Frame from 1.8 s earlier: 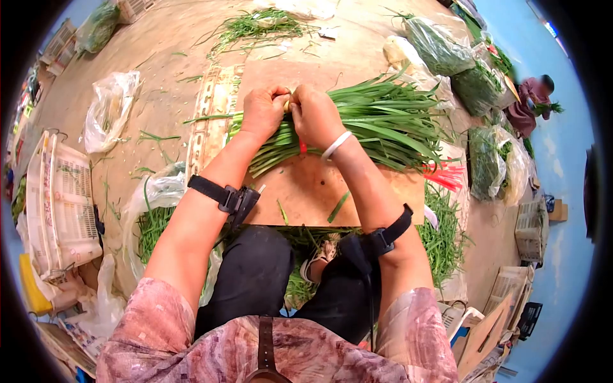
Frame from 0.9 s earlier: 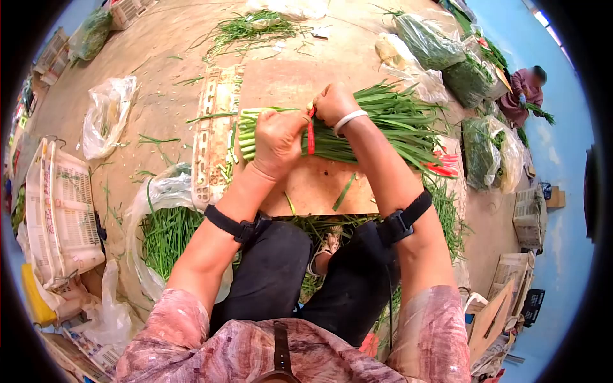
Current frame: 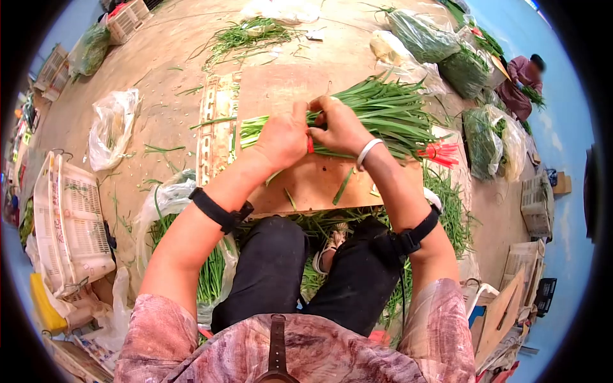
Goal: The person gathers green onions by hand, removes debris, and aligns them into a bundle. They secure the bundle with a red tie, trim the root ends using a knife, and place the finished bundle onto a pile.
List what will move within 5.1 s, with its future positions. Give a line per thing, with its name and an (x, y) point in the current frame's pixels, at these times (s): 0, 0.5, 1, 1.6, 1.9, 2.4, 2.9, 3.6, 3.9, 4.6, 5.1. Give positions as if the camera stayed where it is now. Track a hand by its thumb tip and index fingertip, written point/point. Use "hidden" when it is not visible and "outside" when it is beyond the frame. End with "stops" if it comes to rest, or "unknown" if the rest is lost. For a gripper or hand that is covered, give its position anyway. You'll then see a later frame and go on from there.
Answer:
bundle of green onions: (340, 123) (341, 127) (341, 127) (342, 126) (343, 127) (345, 122) (346, 126) (317, 156) (335, 140) (343, 136) (353, 141)
red tie: (309, 140) (309, 138) (309, 137) (311, 144) (307, 137) (308, 136) (292, 139) (319, 153) (332, 160) hidden hidden
knife with wooden handle: (431, 198) (431, 198) (431, 198) (431, 198) (431, 198) (431, 198) (431, 198) (431, 198) (431, 198) (424, 197) (419, 217)
left hand: (299, 130)/(305, 109) (295, 114)/(296, 95) (294, 113)/(300, 95) (299, 120)/(299, 105) (293, 104)/(287, 88) (300, 126)/(300, 107) (285, 135)/(299, 140) (336, 169)/(359, 114) (350, 175)/(363, 115) (356, 179)/(374, 120) (361, 175)/(377, 130)
right hand: (310, 123)/(314, 106) (313, 127)/(313, 125) (315, 126)/(317, 125) (295, 105)/(297, 98) (304, 121)/(313, 108) (298, 105)/(298, 97) (287, 105)/(297, 110) (443, 191)/(436, 191) (421, 189)/(418, 187) (408, 184)/(409, 187) (409, 225)/(410, 224)

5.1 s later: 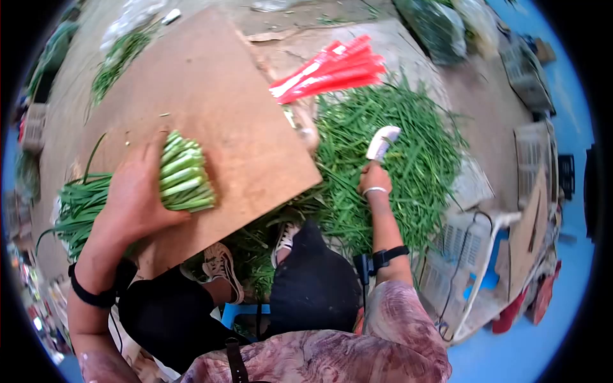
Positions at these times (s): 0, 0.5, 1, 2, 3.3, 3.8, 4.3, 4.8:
bundle of green onions: (129, 191) (117, 213) (111, 219) (112, 218) (106, 227) (110, 236) hidden hidden
red tie: hidden hidden hidden hidden (148, 218) (128, 217) hidden outside
knife with wooden handle: (378, 150) (372, 167) (476, 152) (215, 139) (396, 121) (395, 180) (392, 198) (392, 198)
left hand: (183, 209)/(167, 129) (183, 225)/(158, 128) (180, 204)/(162, 152) (182, 198)/(175, 161) (180, 212)/(157, 130) (138, 238)/(125, 202) unknown
right hand: (365, 171)/(366, 168) (360, 186)/(366, 190) (448, 240)/(446, 240) (217, 234)/(233, 221) (383, 162)/(380, 169) (381, 201)/(388, 190) outside unknown

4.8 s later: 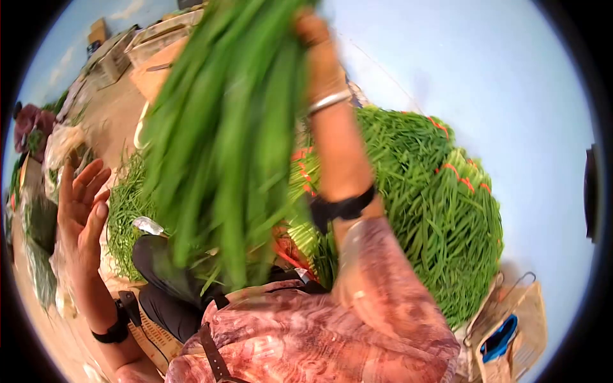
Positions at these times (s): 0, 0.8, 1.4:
bundle of green onions: (239, 115) (405, 163) hidden
red tie: (259, 300) (445, 145) hidden
left hand: (100, 204)/(74, 153) (124, 242)/(120, 230) (115, 325)/(110, 318)
right hand: (290, 16)/(255, 9) (447, 160)/(450, 155) (146, 178)/(151, 175)

